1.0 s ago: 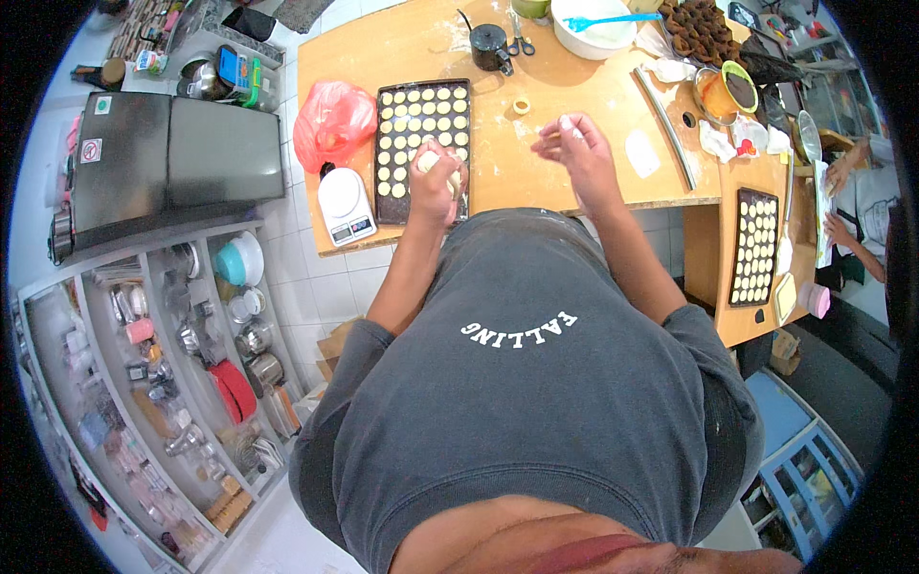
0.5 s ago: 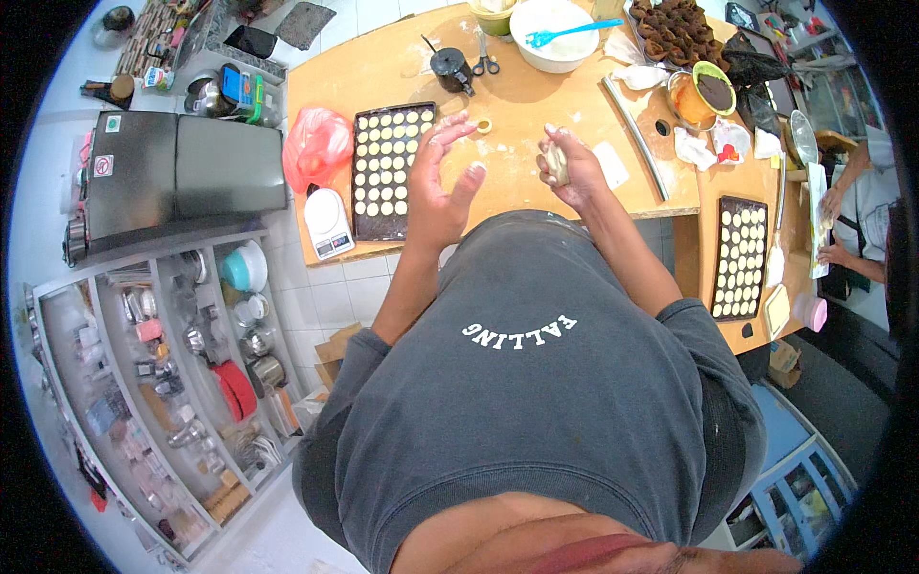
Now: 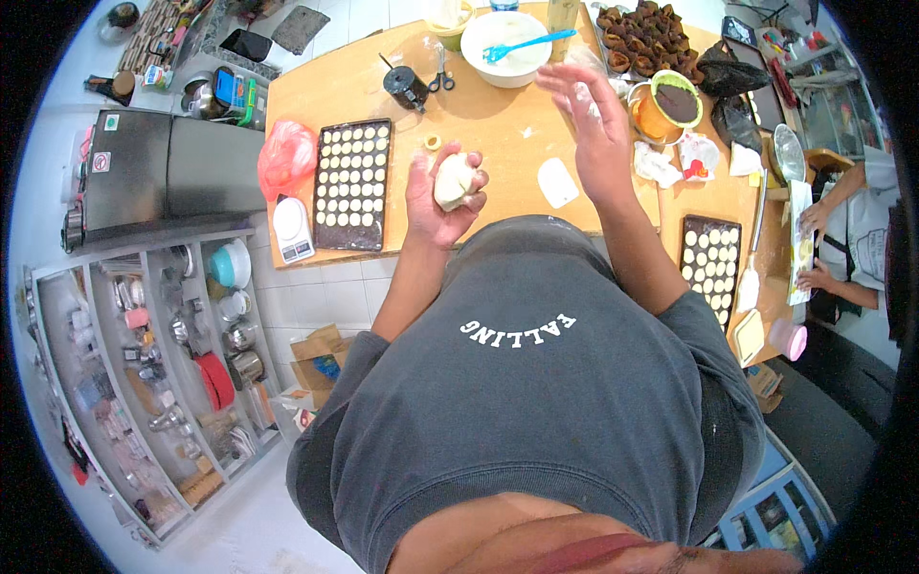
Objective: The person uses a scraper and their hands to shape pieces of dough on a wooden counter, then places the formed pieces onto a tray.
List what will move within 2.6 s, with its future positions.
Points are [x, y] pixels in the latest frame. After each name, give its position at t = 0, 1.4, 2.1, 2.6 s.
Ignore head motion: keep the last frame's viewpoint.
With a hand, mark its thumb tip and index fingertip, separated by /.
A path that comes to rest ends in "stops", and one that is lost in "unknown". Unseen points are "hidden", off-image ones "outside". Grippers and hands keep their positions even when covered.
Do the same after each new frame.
pale lump of dough: [454, 181] [398, 201] [440, 208] [399, 202]
left hand: [415, 154]/[457, 145] [389, 174]/[403, 184] [311, 170]/[359, 146] [404, 170]/[410, 181]
right hand: [570, 92]/[558, 69] [477, 128]/[467, 135] [465, 155]/[440, 199] [494, 142]/[457, 161]

